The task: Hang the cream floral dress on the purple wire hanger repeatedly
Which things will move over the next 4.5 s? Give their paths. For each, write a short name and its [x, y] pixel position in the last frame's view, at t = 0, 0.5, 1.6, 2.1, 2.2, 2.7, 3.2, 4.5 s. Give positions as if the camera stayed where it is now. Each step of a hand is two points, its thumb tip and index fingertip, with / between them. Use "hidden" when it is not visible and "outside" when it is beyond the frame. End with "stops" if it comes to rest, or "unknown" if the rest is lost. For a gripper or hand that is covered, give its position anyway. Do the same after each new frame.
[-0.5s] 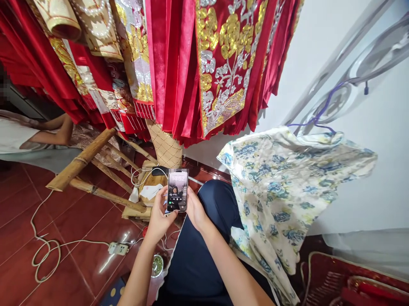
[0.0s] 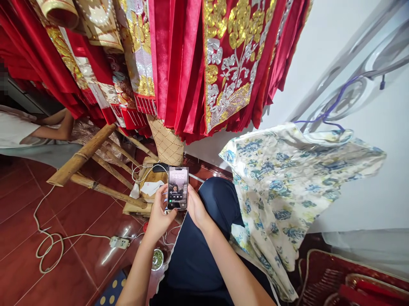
left hand: [178, 208]/[170, 186] [178, 207]/[170, 187] [170, 190]/[168, 190] [167, 186]/[167, 192] [168, 184]/[167, 191] [164, 185]/[166, 193] [170, 181]/[167, 192] [168, 191]/[171, 187]
right hand: [187, 186]/[180, 183] [188, 186]/[179, 184] [176, 212]/[179, 185] [177, 198]/[177, 185] [177, 198]/[178, 185] [177, 199]/[177, 187] [177, 201]/[178, 188] [186, 191]/[180, 184]

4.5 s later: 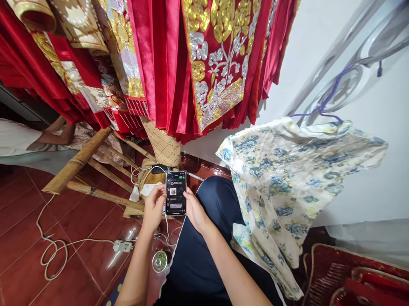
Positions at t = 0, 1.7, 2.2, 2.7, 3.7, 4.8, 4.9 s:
black smartphone: [176, 193] [172, 188] [166, 206] [170, 204] [192, 198] stops
cream floral dress: [283, 183] [283, 183] [283, 183] [283, 183] [312, 211] [318, 249] [327, 243]
left hand: [165, 192]/[168, 188] [178, 189]/[168, 179] [172, 201]/[168, 196] unknown
right hand: [183, 192]/[177, 185] [181, 192]/[171, 196] [167, 204]/[167, 210] [190, 236]/[184, 226] [317, 139]/[305, 145] [345, 239]/[314, 235] [353, 242]/[295, 232]

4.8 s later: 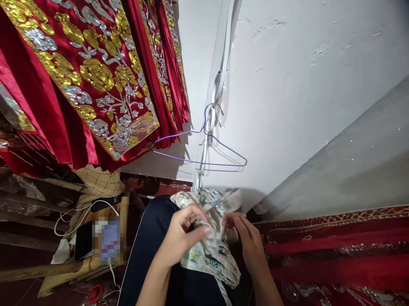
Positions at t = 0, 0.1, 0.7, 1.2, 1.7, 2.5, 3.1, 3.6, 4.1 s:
cream floral dress: [208, 236] [207, 230] [210, 238] [228, 215] [239, 215] [207, 217] [206, 215] [222, 208] [210, 212]
purple wire hanger: [204, 142] [204, 142] [204, 142] [204, 142] [204, 142] [204, 142] [214, 144] [211, 141] [206, 138]
left hand: [214, 229]/[208, 226] [231, 252]/[229, 250] [203, 240]/[187, 234] [170, 184]/[174, 180] [200, 211]/[202, 205] [161, 187]/[166, 186] [175, 153]/[178, 152] [178, 151]/[175, 160] [184, 141]/[178, 139]
right hand: [231, 219]/[221, 223] [229, 220]/[208, 227] [231, 246]/[228, 233] [230, 172]/[230, 176] [258, 166]/[258, 168] [220, 165]/[218, 161] [227, 176]/[242, 190] [269, 158]/[270, 163] [217, 161]/[206, 168]

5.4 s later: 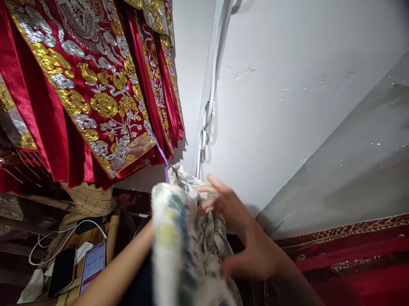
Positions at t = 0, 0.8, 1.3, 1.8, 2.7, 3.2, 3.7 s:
cream floral dress: hidden [199, 218] [196, 224] [185, 224] [188, 223] [185, 225] [184, 225]
purple wire hanger: hidden [203, 154] [201, 163] [203, 159] stops
right hand: [214, 272]/[209, 179] [248, 167]/[238, 176] [204, 194]/[197, 175] [185, 194]/[180, 192] [233, 171]/[243, 164] [205, 200]/[205, 204] [185, 223]/[182, 229]

